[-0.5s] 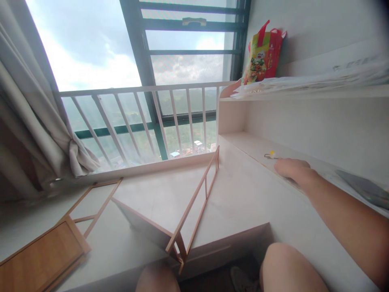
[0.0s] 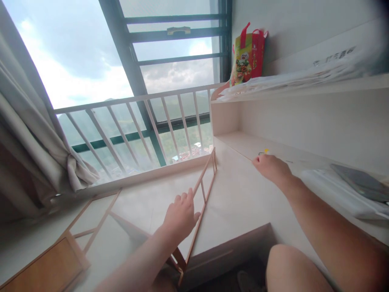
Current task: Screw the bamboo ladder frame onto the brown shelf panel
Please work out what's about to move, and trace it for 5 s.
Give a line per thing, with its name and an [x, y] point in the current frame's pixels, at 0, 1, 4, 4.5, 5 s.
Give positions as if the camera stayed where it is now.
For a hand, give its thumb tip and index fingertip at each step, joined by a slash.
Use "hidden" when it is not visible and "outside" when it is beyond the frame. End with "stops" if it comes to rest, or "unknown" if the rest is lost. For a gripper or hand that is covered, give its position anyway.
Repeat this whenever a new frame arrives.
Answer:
bamboo ladder frame: [201, 203] [188, 204] [187, 204] stops
brown shelf panel: [47, 268] [47, 268] hidden hidden [176, 182]
left hand: [196, 213]/[192, 192] [152, 228]/[151, 226] unknown
right hand: [254, 162]/[255, 167] [210, 202]/[212, 208] [199, 216]/[202, 220] [198, 212]/[201, 216] [195, 205]/[198, 208]

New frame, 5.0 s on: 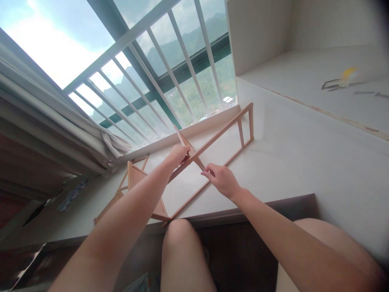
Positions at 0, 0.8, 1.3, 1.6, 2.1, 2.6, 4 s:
left hand: [192, 149]/[189, 151] [193, 149]/[190, 152] [194, 152]/[192, 155] [193, 151]/[190, 155] [193, 150]/[193, 150] [190, 156]/[194, 154] [193, 163]/[196, 156]
right hand: [202, 173]/[207, 175] [192, 161]/[196, 165] [193, 161]/[197, 163] [193, 161]/[192, 153] [192, 160]/[193, 156] [192, 161]/[193, 157] [195, 163]/[199, 162]

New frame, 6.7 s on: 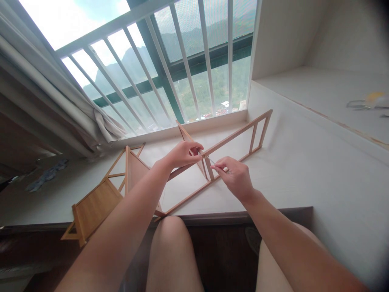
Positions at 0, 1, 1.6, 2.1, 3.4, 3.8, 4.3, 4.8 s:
small screwdriver: [218, 166] [214, 167] [212, 164] stops
right hand: [214, 168]/[217, 170] [210, 170]/[213, 173] [210, 166]/[218, 175] [213, 160]/[215, 176] [213, 160]/[215, 175] [211, 166]/[215, 172] [212, 163]/[206, 179] [210, 170]/[216, 172]

